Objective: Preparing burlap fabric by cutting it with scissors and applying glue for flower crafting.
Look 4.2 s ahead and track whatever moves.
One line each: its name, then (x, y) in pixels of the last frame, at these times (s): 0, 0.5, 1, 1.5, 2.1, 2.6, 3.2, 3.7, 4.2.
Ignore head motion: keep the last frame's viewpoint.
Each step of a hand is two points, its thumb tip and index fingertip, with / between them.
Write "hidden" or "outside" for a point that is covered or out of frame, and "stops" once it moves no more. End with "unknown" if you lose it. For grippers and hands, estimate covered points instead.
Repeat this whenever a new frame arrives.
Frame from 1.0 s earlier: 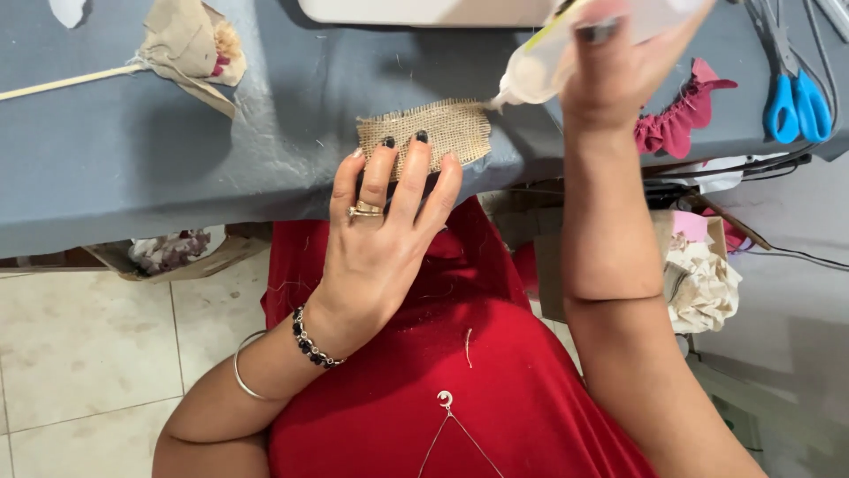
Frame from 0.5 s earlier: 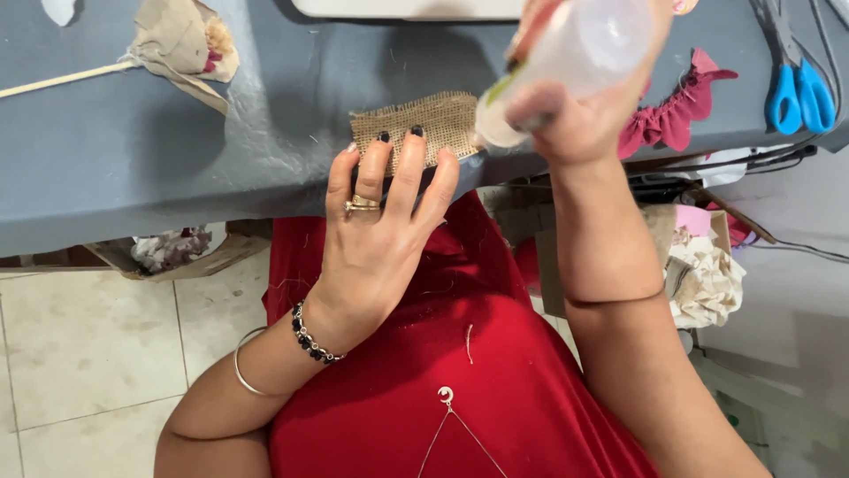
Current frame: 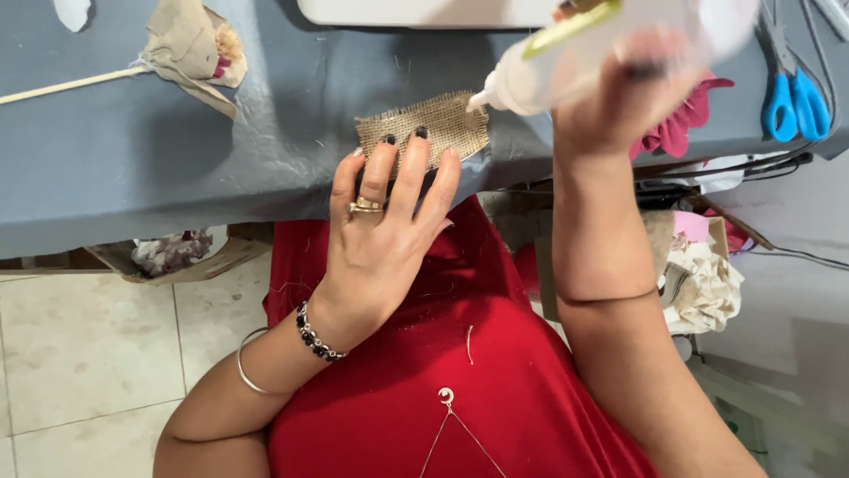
translucent glue bottle with green label: (610, 46) (581, 65) (649, 53) (447, 115) (637, 43) (439, 94) (456, 78) (484, 24) hidden
left hand: (440, 198)/(448, 156) (431, 220)/(408, 159) (386, 198)/(366, 175) (374, 195)/(368, 174) (369, 194)/(365, 175) (382, 215)/(361, 182) (379, 204)/(356, 181) (380, 207)/(358, 184) (392, 195)/(374, 173)
right hand: (634, 48)/outside (607, 57)/(666, 21) (674, 49)/outside (422, 171)/(445, 58) (706, 14)/outside (440, 115)/(457, 21) (437, 60)/outside outside unknown

